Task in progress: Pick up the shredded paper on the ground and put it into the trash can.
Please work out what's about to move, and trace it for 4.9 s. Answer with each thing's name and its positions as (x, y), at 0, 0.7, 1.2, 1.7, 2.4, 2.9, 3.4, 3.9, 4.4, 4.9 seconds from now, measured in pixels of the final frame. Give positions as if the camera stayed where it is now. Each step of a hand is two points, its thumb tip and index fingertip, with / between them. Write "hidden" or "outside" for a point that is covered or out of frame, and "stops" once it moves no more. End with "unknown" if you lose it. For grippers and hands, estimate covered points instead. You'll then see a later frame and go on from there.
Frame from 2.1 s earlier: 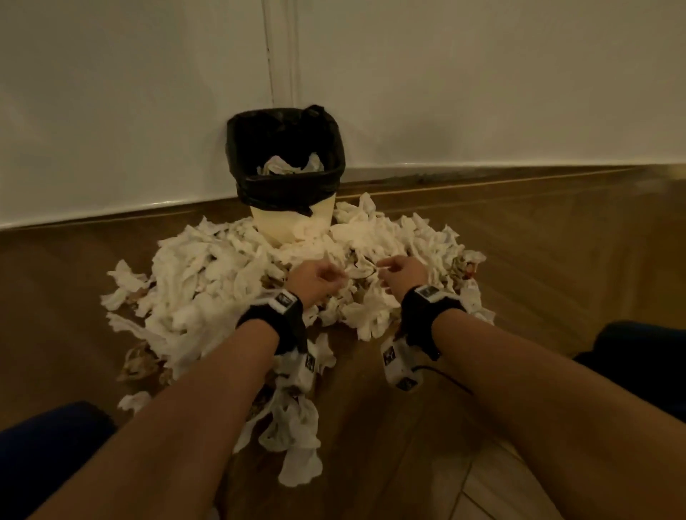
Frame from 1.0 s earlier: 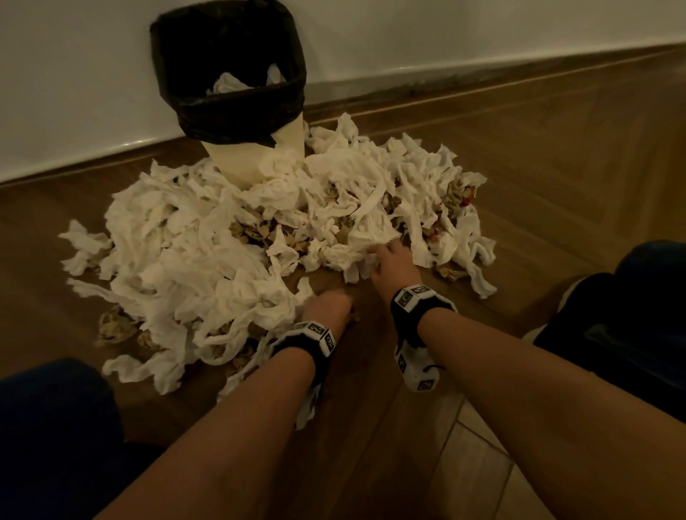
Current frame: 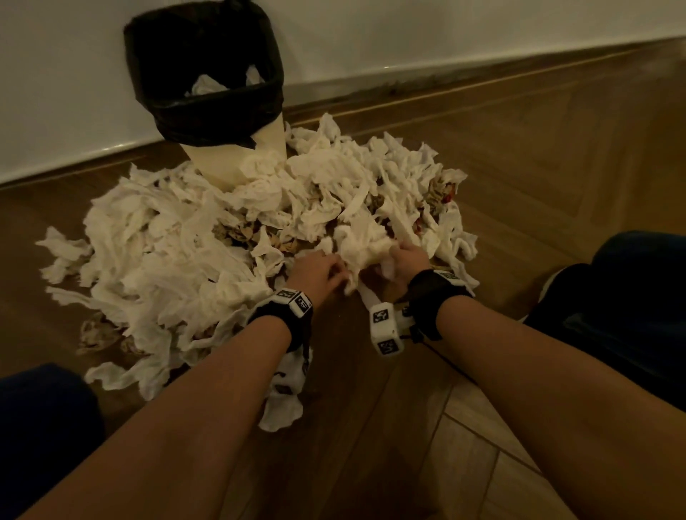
crumpled white tissue clump: (362, 244) (393, 256) outside (214, 68) hidden hidden hidden hidden hidden hidden
small white tissue wad: hidden hidden outside (149, 45) hidden hidden hidden hidden hidden hidden
short white tissue strip: hidden hidden (393, 334) (393, 334) (393, 334) (374, 307) (374, 312) (369, 338) (377, 287) (379, 292)
left hand: (345, 271)/(342, 270) (305, 218)/(301, 219) outside (160, 47)/(171, 33) (312, 208)/(316, 209) (335, 319)/(334, 305) (341, 313)/(335, 309) (335, 304)/(335, 302) (346, 277)/(352, 264) (342, 274)/(340, 271)
right hand: (389, 248)/(386, 243) (408, 232)/(396, 243) outside outside/(236, 22) (376, 209)/(371, 213) (369, 313)/(376, 295) (369, 320)/(370, 289) (377, 313)/(376, 308) (394, 272)/(374, 265) (396, 271)/(380, 271)

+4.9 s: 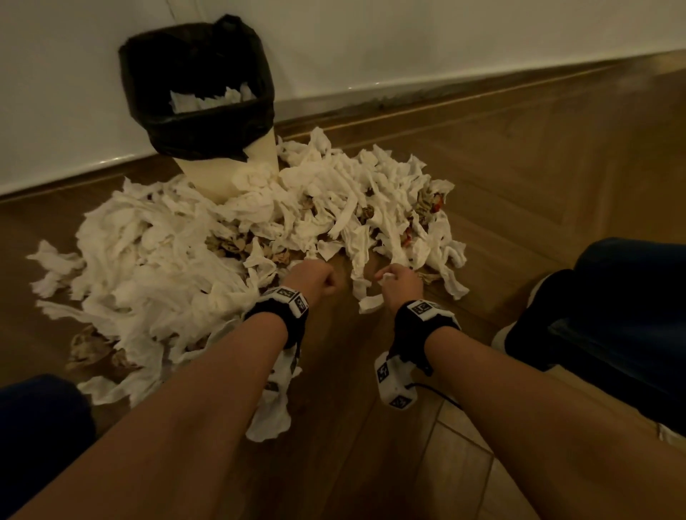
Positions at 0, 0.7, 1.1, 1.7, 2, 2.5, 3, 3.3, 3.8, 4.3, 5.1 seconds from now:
short white tissue strip: (372, 300) (234, 22) (218, 70) hidden hidden hidden hidden hidden hidden hidden hidden
twisted white tissue strip: (358, 252) (358, 252) (358, 252) (358, 252) (358, 252) (356, 244) (357, 248) (361, 261) (379, 268) (360, 244) (257, 40)
small white tissue scrap: hidden hidden hidden hidden hidden hidden hidden (329, 274) (315, 246) (308, 237) (163, 60)
left hand: (335, 283)/(334, 280) (168, 11)/outside (161, 39)/(159, 44) (203, 71)/(221, 66) (309, 189)/(318, 189) (338, 252)/(341, 250) (333, 269)/(336, 253) (322, 272)/(318, 272) (314, 243)/(316, 243) (305, 216)/(303, 218) (151, 62)/(143, 46)
right hand: (389, 279)/(373, 280) (242, 32)/(255, 43) (231, 17)/(237, 48) (310, 91)/(311, 99) (350, 228)/(349, 212) (360, 280)/(345, 260) (372, 260)/(365, 247) (361, 260)/(368, 269) (384, 262)/(375, 258) (388, 247)/(367, 237) (281, 37)/(282, 29)

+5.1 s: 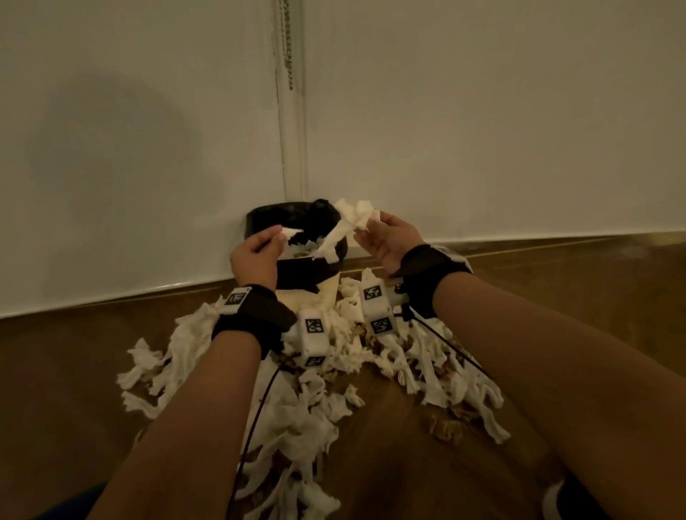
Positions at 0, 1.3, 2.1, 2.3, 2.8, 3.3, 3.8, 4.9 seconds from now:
twisted white tissue strip: (347, 223) (314, 243) (314, 243) (314, 243) (314, 243) (314, 243) hidden hidden
crumpled brown paper scrap: (446, 430) hidden (433, 420) (434, 427) (431, 405) (350, 256) (308, 250) hidden
tiny white tissue scrap: hidden hidden (363, 410) (365, 410) (367, 374) (300, 259) (286, 250) hidden
left hand: (282, 234)/(279, 224) (347, 368)/(352, 365) (362, 412)/(356, 405) (361, 406)/(364, 407) (373, 375)/(369, 370) (304, 263)/(303, 263) (286, 253)/(293, 241) (319, 388)/(321, 375)
right hand: (367, 226)/(365, 219) (429, 365)/(424, 368) (432, 428)/(429, 425) (437, 426)/(434, 427) (427, 407)/(428, 409) (354, 263)/(356, 267) (340, 249)/(337, 250) (331, 433)/(330, 412)

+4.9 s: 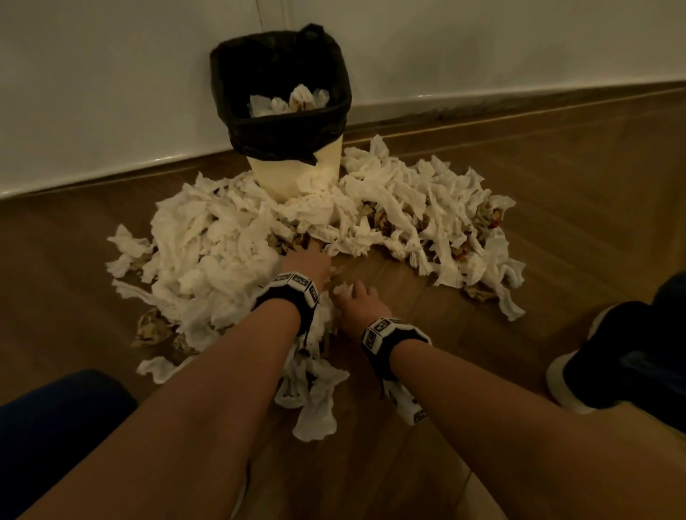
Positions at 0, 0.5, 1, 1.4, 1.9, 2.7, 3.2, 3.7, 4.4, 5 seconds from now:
small white tissue piece: (342, 291) (379, 298) (386, 252) (344, 91) (305, 93) hidden hidden hidden hidden hidden
small white tissue wad: hidden (319, 241) (305, 189) (266, 43) hidden hidden hidden hidden hidden hidden
wide white tissue piece: hidden hidden hidden hidden hidden hidden hidden (346, 288) (402, 199) (315, 13)
crumpled brown paper piece: hidden hidden hidden hidden hidden hidden (303, 243) (326, 245) (266, 142) outside
left hand: (323, 272)/(325, 259) (317, 244)/(321, 242) (304, 201)/(303, 191) (254, 47)/(261, 39) (249, 61)/(254, 46) (334, 254)/(326, 243) (331, 271)/(325, 266) (330, 240)/(320, 239) (275, 152)/(275, 136) (192, 14)/(189, 10)
right hand: (338, 314)/(336, 295) (377, 298)/(371, 291) (388, 252)/(382, 237) (354, 87)/(354, 96) (336, 90)/(326, 83) (320, 298)/(334, 295) (332, 312)/(333, 305) (366, 289)/(364, 271) (420, 182)/(428, 173) outside

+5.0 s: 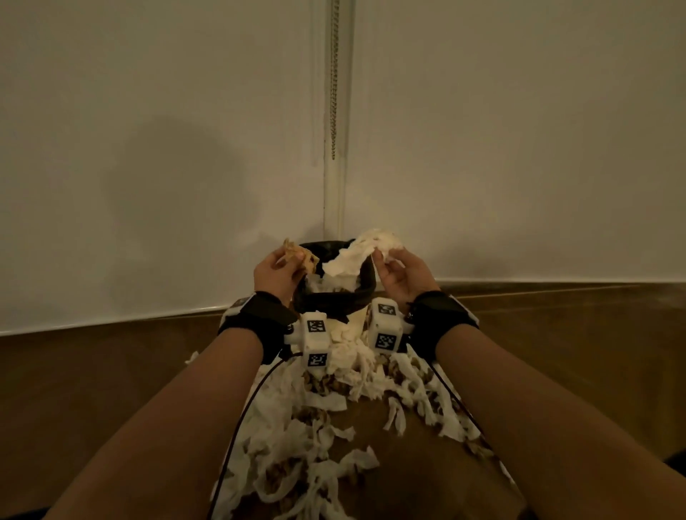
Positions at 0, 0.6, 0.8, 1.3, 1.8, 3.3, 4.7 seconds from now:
wide white tissue piece: (359, 253) (349, 266) (341, 279) (341, 279) (341, 279) (341, 279) hidden
crumpled brown paper piece: (301, 256) (322, 287) (322, 287) (322, 287) (322, 287) (322, 287) hidden
long white tissue strip: (352, 462) (352, 462) (352, 462) (352, 462) (363, 456) (343, 410) (323, 249)
narrow white tissue scrap: (396, 415) (396, 415) (396, 415) (396, 415) (392, 418) (385, 419) (355, 254)
left hand: (300, 256)/(296, 250) (315, 265)/(300, 270) (309, 270)/(308, 269) (360, 379)/(364, 379) (367, 469)/(355, 441) (334, 395)/(327, 376) (310, 245)/(308, 241)
right hand: (386, 249)/(380, 241) (365, 266)/(359, 267) (370, 271)/(367, 270) (410, 380)/(406, 381) (390, 421)/(387, 408) (394, 427)/(387, 419) (369, 249)/(362, 254)

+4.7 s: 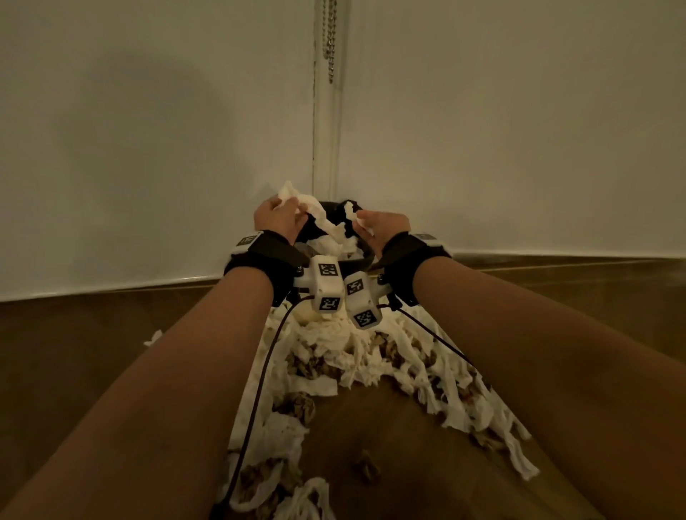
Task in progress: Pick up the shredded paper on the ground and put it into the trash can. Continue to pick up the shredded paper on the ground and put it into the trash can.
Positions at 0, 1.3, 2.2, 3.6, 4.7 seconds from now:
long white tissue strip: (312, 209) (335, 229) stops
white and brown paper bunch: hidden (327, 383) (313, 375) (326, 377) (319, 292)
dark brown paper scrap: (367, 465) (364, 460) (366, 449) (390, 408) (410, 317)
left hand: (296, 202)/(293, 197) (322, 391)/(329, 381) (317, 406)/(322, 387) (338, 370)/(327, 352) (340, 309)/(329, 297)
right hand: (370, 209)/(361, 215) (351, 453)/(363, 445) (365, 455)/(365, 440) (378, 406)/(376, 404) (398, 312)/(396, 304)

